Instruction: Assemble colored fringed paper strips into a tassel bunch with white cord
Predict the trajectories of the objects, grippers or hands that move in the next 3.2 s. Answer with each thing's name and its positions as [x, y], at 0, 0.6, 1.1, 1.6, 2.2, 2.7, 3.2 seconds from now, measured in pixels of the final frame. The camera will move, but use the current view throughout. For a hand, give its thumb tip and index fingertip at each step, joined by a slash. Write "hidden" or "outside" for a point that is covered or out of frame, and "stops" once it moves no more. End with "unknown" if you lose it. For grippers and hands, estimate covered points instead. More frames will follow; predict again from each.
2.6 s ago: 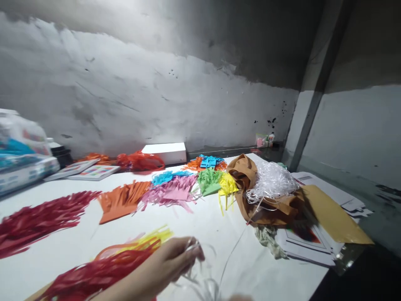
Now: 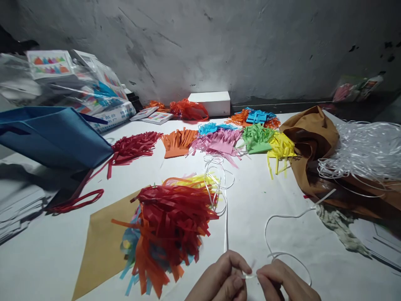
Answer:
white cord: [251, 275] [249, 276] [248, 277] [282, 275] [318, 250] [308, 247] [279, 231]

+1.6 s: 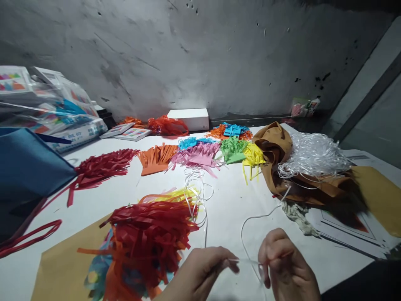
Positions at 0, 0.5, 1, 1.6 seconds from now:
white cord: [246, 261] [279, 239] [259, 231] [239, 223]
left hand: [229, 259]/[237, 268] [201, 215]/[206, 196] [264, 249]/[265, 254] [251, 234]/[249, 244]
right hand: [278, 257]/[271, 264] outside [275, 206]/[271, 212] [243, 199]/[241, 203]

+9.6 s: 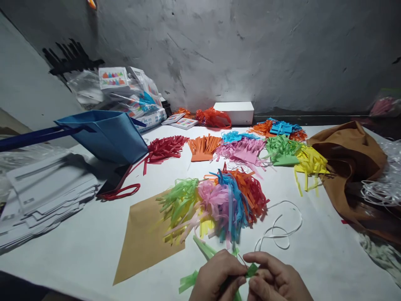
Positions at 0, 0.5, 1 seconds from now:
white cord: [276, 232] [278, 231] [281, 219]
green fringed paper tassel: [216, 266] [207, 268] [194, 260]
left hand: [243, 280]/[248, 278] [256, 285]/[263, 281] [190, 194]/[196, 182]

